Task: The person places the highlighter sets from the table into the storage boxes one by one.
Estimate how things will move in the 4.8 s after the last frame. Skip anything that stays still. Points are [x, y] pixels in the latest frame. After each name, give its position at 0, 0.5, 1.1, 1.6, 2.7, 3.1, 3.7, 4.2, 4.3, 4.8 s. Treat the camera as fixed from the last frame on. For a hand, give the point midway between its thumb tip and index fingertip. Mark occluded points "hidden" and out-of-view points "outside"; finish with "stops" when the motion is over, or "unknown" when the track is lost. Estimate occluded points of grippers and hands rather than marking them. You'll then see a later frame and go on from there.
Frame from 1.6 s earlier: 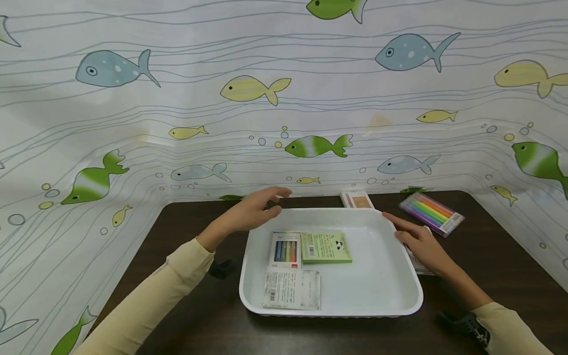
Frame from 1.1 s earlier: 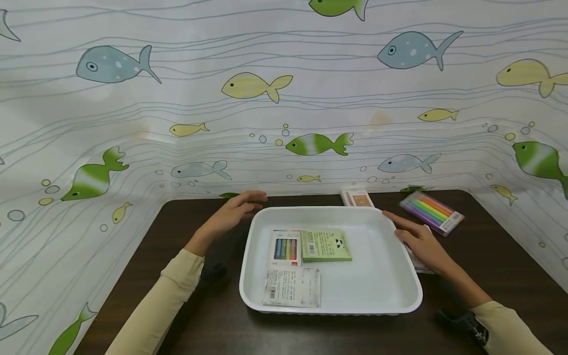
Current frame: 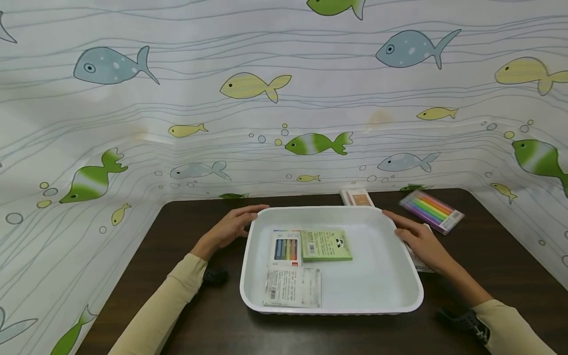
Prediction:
right hand: [389, 220] [388, 221] [388, 222] [388, 222] [428, 208] [447, 208] [460, 214] [456, 215] [457, 216] [456, 222]

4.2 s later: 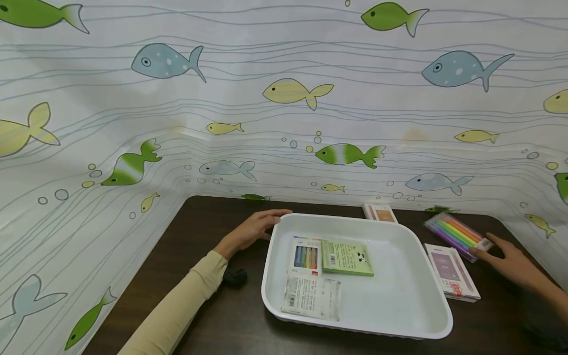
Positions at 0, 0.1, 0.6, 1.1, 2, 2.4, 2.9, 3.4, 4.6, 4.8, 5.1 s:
clear pack of rainbow highlighters: [458, 236] [458, 236] [458, 236] [459, 234] [464, 234] [461, 231] [458, 228] [454, 227] [457, 221] [456, 221] [452, 219]
right hand: [485, 241] [486, 242] [486, 248] [481, 242] [491, 237] [487, 232] [481, 228] [478, 227] [477, 221] stops

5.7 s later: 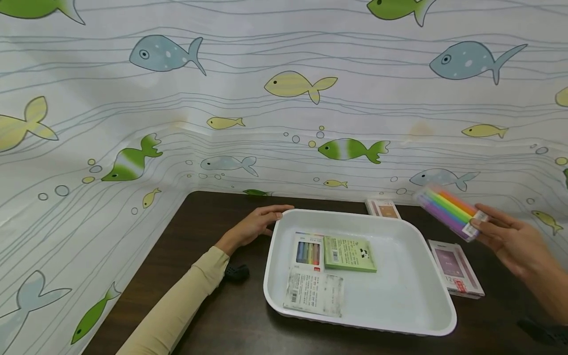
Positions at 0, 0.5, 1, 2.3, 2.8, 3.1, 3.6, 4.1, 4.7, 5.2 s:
clear pack of rainbow highlighters: [450, 212] [443, 210] [428, 212] [408, 223] [395, 232] [388, 239] [382, 261] stops
right hand: [473, 211] [467, 210] [452, 213] [429, 219] [415, 227] [408, 231] [420, 220] [433, 222] [441, 230] [441, 246]

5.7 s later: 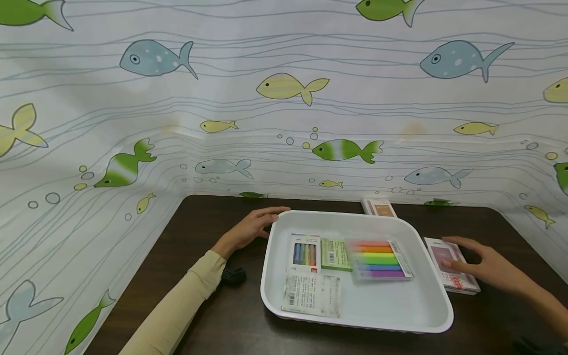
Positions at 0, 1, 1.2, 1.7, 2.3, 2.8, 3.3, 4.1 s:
white box with purple panel: [451, 264] [454, 264] [453, 265] [451, 267] [456, 259] [456, 255] [460, 249] [455, 247]
right hand: [444, 253] [453, 253] [452, 252] [455, 253] [458, 242] [458, 238] [463, 234] [456, 232]

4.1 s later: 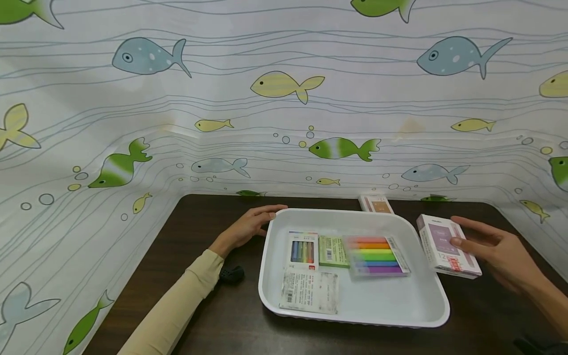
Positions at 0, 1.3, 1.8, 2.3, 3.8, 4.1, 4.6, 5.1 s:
white box with purple panel: [450, 246] [413, 256] [391, 267] [379, 274] [366, 287] stops
right hand: [452, 230] [413, 238] [392, 245] [382, 250] [395, 225] [396, 218] [404, 212] [396, 210]

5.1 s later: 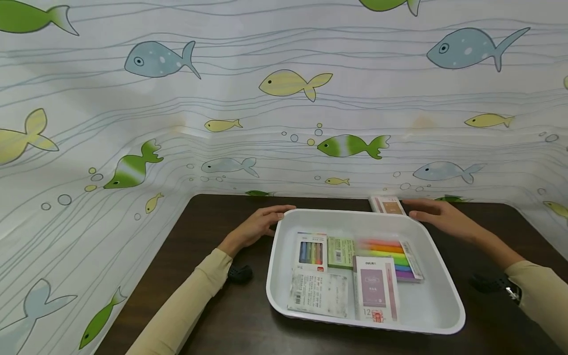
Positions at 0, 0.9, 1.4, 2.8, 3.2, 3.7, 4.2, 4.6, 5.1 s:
white box with orange panel: [389, 206] [388, 206] [392, 206] [409, 201] [422, 198] [431, 199] [419, 208] [396, 215] [366, 231]
right hand: [408, 210] [395, 213] [398, 212] [417, 196] [431, 192] [441, 190] [426, 200] [401, 207] [372, 223]

